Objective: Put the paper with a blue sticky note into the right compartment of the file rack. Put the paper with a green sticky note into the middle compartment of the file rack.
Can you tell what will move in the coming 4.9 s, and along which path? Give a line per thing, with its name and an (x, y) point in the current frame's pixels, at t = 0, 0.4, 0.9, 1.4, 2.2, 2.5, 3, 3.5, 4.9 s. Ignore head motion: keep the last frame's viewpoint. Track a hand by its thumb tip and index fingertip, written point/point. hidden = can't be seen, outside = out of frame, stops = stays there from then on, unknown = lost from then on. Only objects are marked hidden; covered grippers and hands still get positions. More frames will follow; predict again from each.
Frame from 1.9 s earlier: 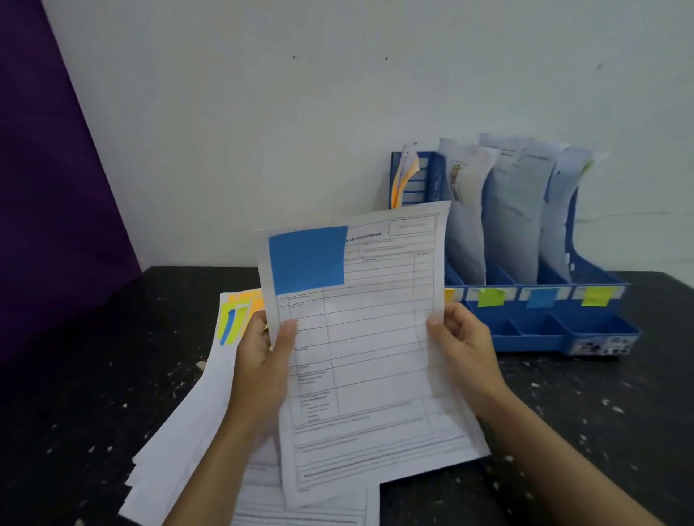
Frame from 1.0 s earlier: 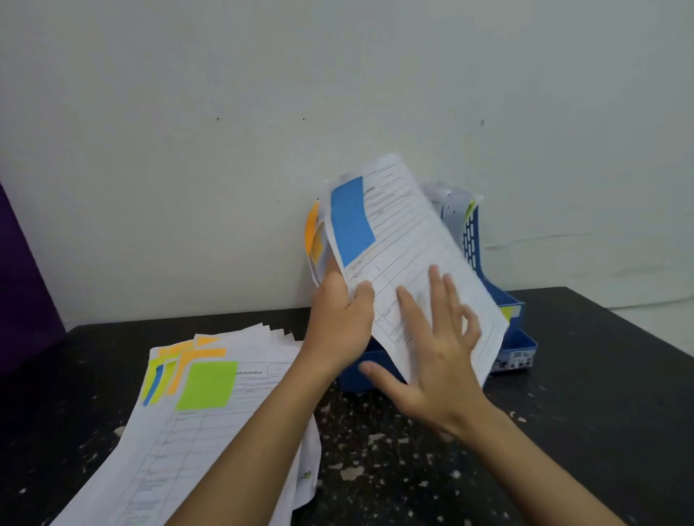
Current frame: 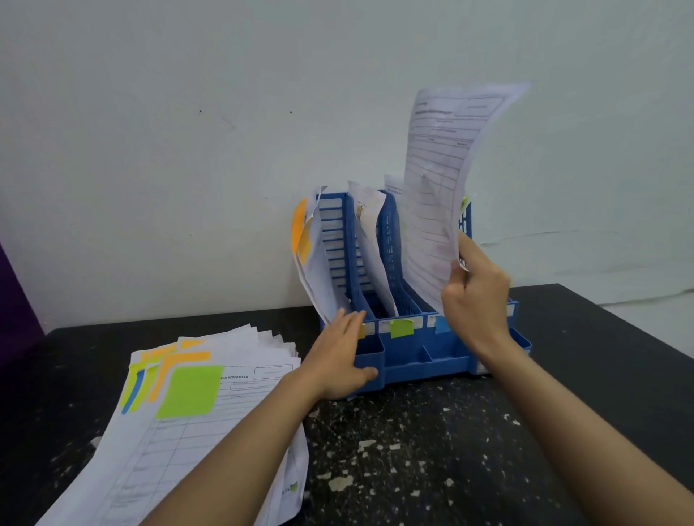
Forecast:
printed form with blue sticky note: (438, 195) (415, 205) (413, 235) (417, 242) stops
printed form with green sticky note: (190, 456) (190, 456) (190, 456) (190, 456) (210, 498) (221, 489) (238, 476) (282, 410) (364, 215)
left hand: (380, 367)/(364, 304) (366, 371)/(359, 310) (366, 368)/(358, 308) (320, 364)/(318, 324) (145, 443)/(146, 429) (136, 447)/(135, 419) (157, 442)/(162, 451) (204, 374)/(213, 357) (329, 192)/(333, 204)
right hand: (460, 265)/(444, 220) (434, 251)/(424, 211) (418, 278)/(427, 267) (345, 352)/(339, 348) (271, 418)/(295, 381) (293, 397)/(292, 383) (316, 378)/(306, 379) (362, 311)/(349, 311) (408, 290)/(403, 260)

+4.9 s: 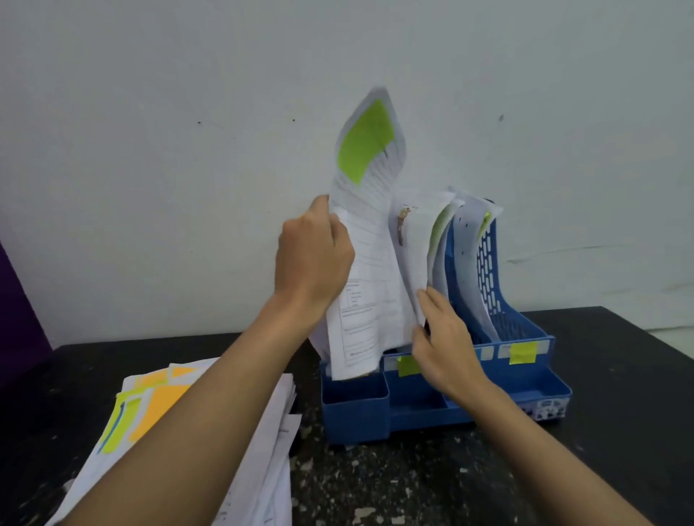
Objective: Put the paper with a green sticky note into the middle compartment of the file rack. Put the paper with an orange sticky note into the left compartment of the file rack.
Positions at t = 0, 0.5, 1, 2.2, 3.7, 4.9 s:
printed form with green sticky note: (363, 239) (383, 261) (392, 261) (352, 270) stops
star-emblem paper with orange sticky note: (163, 439) (163, 439) (163, 439) (163, 439) (137, 512) (154, 408)
left hand: (320, 212)/(325, 226) (363, 239)/(357, 225) (393, 279)/(367, 247) (168, 435)/(173, 408) (108, 435)/(113, 427) (112, 297)/(113, 342)
right hand: (418, 322)/(413, 285) (417, 323)/(417, 283) (411, 324)/(406, 279) (250, 437)/(265, 441) (271, 411)/(265, 413) (244, 382)/(266, 339)

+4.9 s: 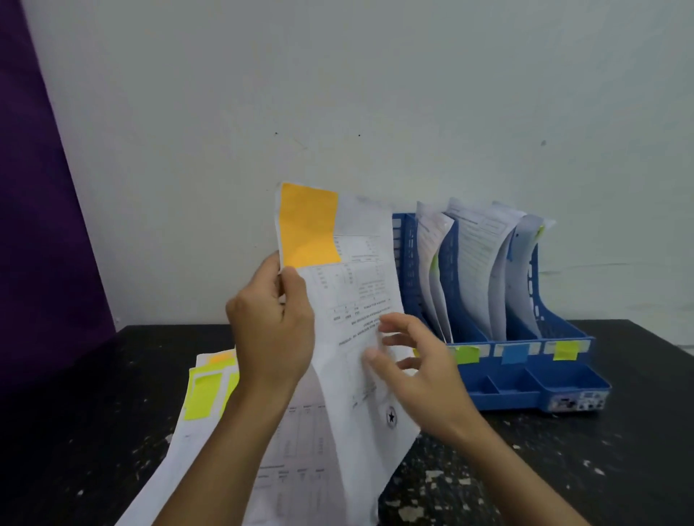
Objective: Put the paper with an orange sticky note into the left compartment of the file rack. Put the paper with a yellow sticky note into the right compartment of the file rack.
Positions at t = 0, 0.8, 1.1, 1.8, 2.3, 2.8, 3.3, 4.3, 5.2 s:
star-emblem paper with orange sticky note: (352, 342) (401, 246) (388, 258) (387, 274) stops
star-emblem paper with yellow sticky note: (280, 456) (280, 456) (280, 456) (280, 456) (280, 456) (270, 481) (283, 458) (420, 468) (608, 296)
left hand: (285, 268)/(296, 299) (354, 310)/(342, 279) (343, 368)/(338, 344) (340, 408)/(341, 384) (301, 393)/(303, 370) (249, 415)/(248, 405) (235, 403)/(222, 385) (330, 418)/(333, 394) (579, 346)/(520, 290)
right hand: (362, 346)/(373, 314) (418, 301)/(413, 262) (401, 286)/(397, 255) (386, 317)/(393, 315) (337, 391)/(336, 381) (341, 410)/(353, 391) (357, 395)/(358, 383) (466, 376)/(455, 370) (621, 378)/(622, 330)

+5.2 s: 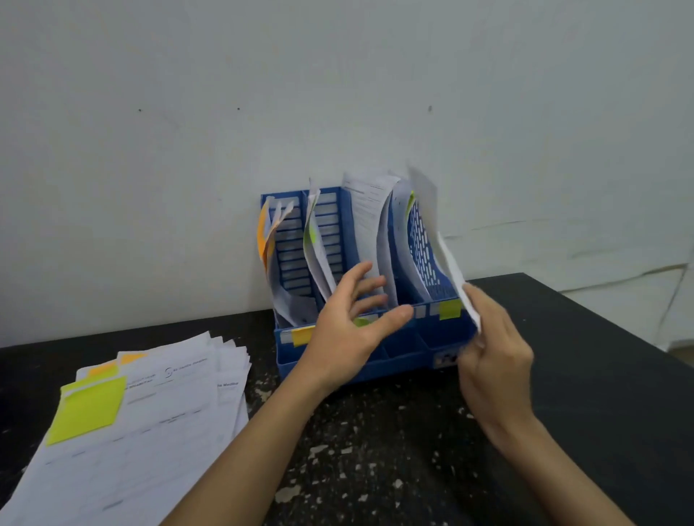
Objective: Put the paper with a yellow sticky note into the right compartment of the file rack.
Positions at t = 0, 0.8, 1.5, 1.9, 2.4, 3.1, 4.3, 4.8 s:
star-emblem paper with yellow sticky note: (447, 255) (432, 190) (414, 227) (407, 239) stops
letterhead form with yellow sticky note: (125, 445) (125, 445) (125, 445) (125, 445) (125, 445) (125, 445) (205, 450) (269, 419)
left hand: (411, 307)/(377, 258) (389, 352)/(374, 290) (382, 384)/(363, 319) (390, 354)/(373, 296) (260, 371)/(266, 348) (128, 438)/(129, 416) (106, 430)/(115, 398) (176, 426)/(183, 380)
right hand: (472, 329)/(469, 285) (444, 215)/(441, 198) (407, 275)/(424, 280) (410, 289)/(410, 281) (300, 357)/(292, 354) (222, 403)/(222, 393) (243, 381)/(233, 358) (313, 351)/(335, 305)

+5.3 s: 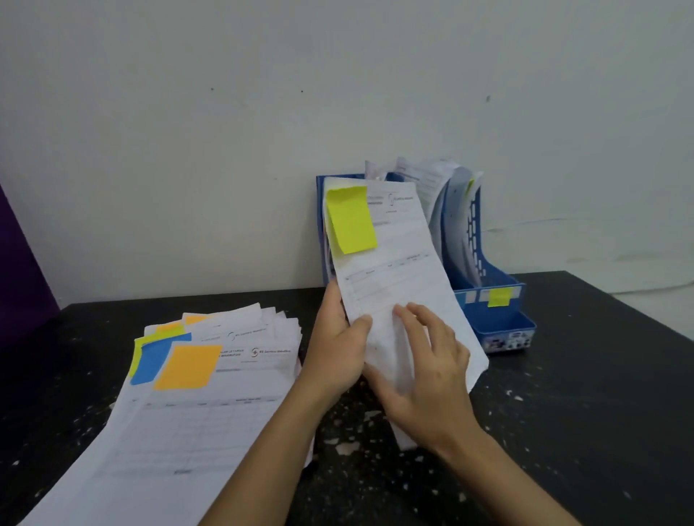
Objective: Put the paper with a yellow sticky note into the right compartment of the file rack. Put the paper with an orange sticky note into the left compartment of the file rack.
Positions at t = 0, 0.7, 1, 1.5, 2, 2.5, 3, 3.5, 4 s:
letterhead form with yellow sticky note: (396, 298) (500, 193) (489, 182) (468, 184) (464, 223) (465, 218) (461, 225) stops
left hand: (365, 315)/(368, 270) (494, 274)/(472, 212) (429, 317)/(425, 271) (418, 345)/(422, 292) (417, 354)/(416, 299) (418, 356)/(417, 299) (425, 337)/(425, 285) (311, 333)/(314, 299) (174, 372)/(175, 354)
right hand: (364, 361)/(394, 304) (499, 287)/(506, 231) (502, 256)/(506, 208) (474, 240)/(483, 190) (459, 255)/(465, 245) (483, 267)/(482, 272) (465, 274)/(463, 256) (352, 319)/(343, 306) (295, 369)/(293, 375)

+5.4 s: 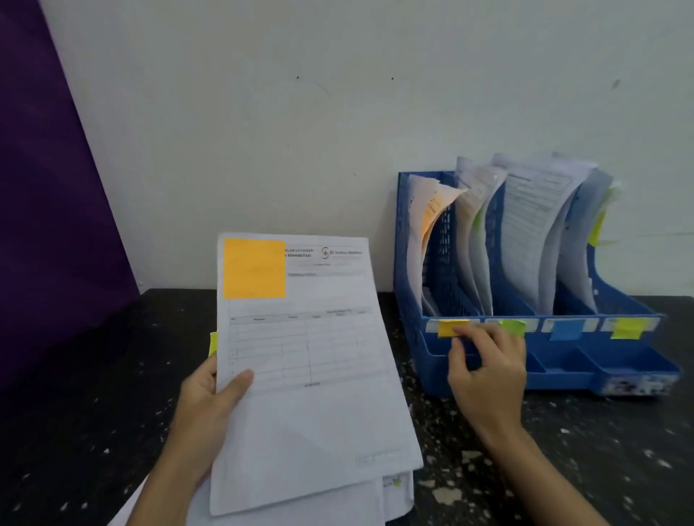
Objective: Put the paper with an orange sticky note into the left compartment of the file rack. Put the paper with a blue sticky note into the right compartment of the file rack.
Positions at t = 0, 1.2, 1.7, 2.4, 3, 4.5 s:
letterhead form with orange sticky note: (307, 369) (433, 217) (458, 210) (460, 207) (417, 188) (427, 223)
left hand: (252, 373)/(258, 346) (374, 205)/(365, 178) (443, 249)/(441, 233) (439, 265)/(436, 230) (405, 219)/(416, 200) (404, 304)/(393, 254)
right hand: (457, 336)/(455, 325) (465, 344)/(468, 313) (464, 342)/(466, 313) (463, 341)/(463, 312) (423, 267)/(429, 241) (422, 282)/(428, 268)

